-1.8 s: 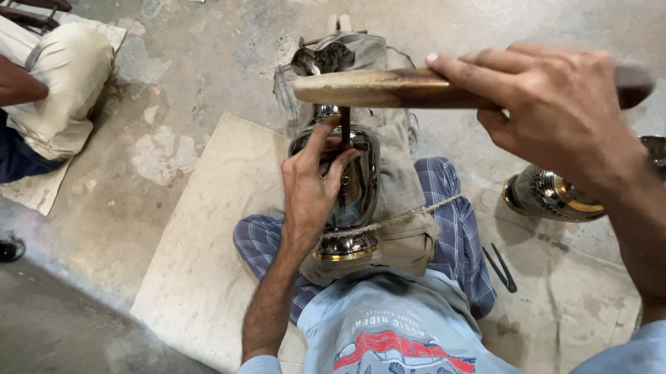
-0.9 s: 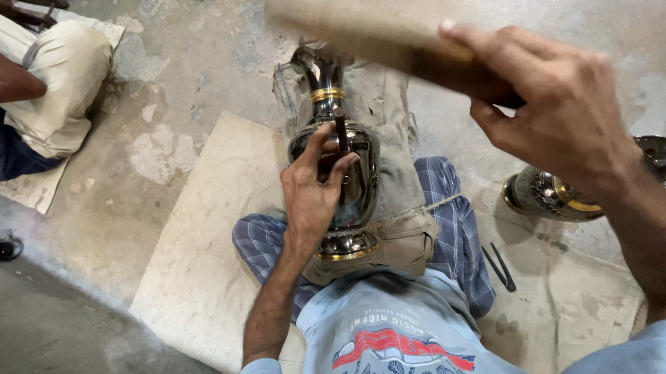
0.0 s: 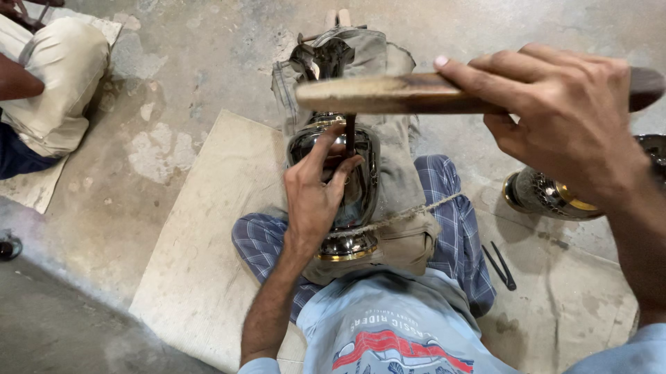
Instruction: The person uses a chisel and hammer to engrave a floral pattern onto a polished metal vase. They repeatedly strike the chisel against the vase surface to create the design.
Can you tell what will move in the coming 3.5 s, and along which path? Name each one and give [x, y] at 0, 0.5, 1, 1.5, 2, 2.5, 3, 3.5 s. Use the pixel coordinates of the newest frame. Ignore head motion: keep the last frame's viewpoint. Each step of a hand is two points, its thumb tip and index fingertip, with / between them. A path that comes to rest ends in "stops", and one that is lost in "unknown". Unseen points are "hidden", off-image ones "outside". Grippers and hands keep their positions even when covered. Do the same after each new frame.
thin dark metal chisel: [350, 135] [378, 133] [399, 152] [404, 182] [365, 125] [374, 130] [366, 127] [355, 131]
wooden stick mallet: [468, 92] [464, 119] [469, 157] [484, 221] [450, 169] [477, 118] [475, 106] [478, 91]
left hand: [354, 159]/[343, 123] [372, 160]/[376, 121] [357, 170]/[396, 137] [372, 182]/[405, 169] [360, 160]/[361, 117] [364, 160]/[370, 119] [361, 159]/[361, 120] [356, 160]/[351, 123]
right hand: [489, 101]/[447, 74] [493, 141]/[483, 100] [474, 185]/[487, 148] [453, 206]/[466, 194] [457, 201]/[464, 158] [510, 135]/[508, 102] [505, 115]/[500, 86] [498, 95]/[485, 65]

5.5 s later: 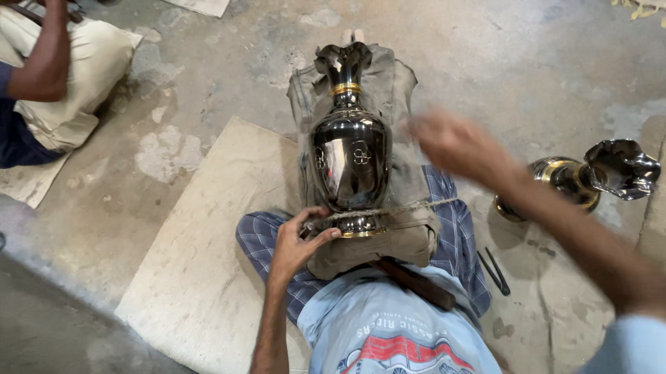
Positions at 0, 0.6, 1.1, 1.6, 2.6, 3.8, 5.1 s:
polished dark metal vase with gold bands: [351, 149] [368, 144] [450, 212] [389, 145] [356, 154] [358, 163] [352, 161]
thin dark metal chisel: [311, 225] [319, 226] [330, 247] [354, 272] [328, 229] [308, 197] [328, 159]
thin beige rope: [383, 211] [378, 211] [357, 248] [384, 271] [379, 217] [386, 215] [386, 215]
left hand: [341, 231]/[327, 209] [353, 228]/[336, 222] [359, 257]/[347, 243] [376, 288]/[375, 270] [356, 225]/[353, 214] [326, 179]/[315, 168] [345, 151]/[331, 105]
right hand: [414, 141]/[394, 138] [383, 99]/[337, 101] [507, 223]/[498, 203] [389, 204]/[400, 204] [397, 219]/[397, 217] [392, 180]/[380, 153] [440, 312]/[439, 291]

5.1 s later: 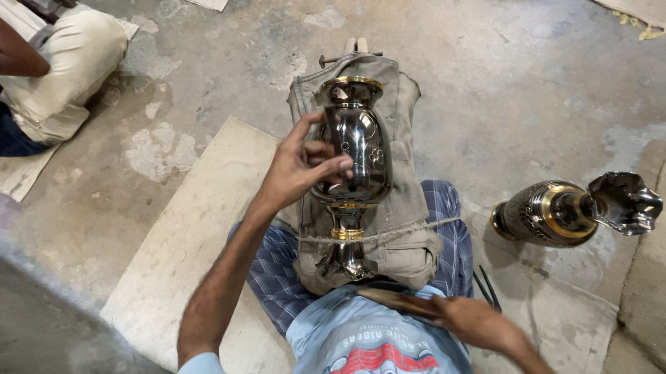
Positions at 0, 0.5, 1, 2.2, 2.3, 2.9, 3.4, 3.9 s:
thin dark metal chisel: [326, 166] [378, 143] [393, 161] [349, 140] [344, 138] [347, 138] [372, 140] [401, 177]
wooden stick mallet: [416, 306] [500, 201] [432, 180] [474, 76] [469, 107] [466, 108] [470, 163] [430, 200]
left hand: [343, 160]/[331, 112] [362, 172]/[376, 136] [365, 178]/[392, 152] [352, 164]/[347, 133] [350, 163]/[340, 131] [350, 166]/[342, 132] [361, 169]/[375, 137] [369, 189]/[400, 171]
right hand: [430, 322]/[429, 301] [478, 243]/[486, 227] [452, 211]/[458, 173] [488, 122]/[470, 71] [489, 127]/[454, 76] [483, 127]/[451, 74] [484, 203]/[491, 151] [423, 250]/[443, 209]

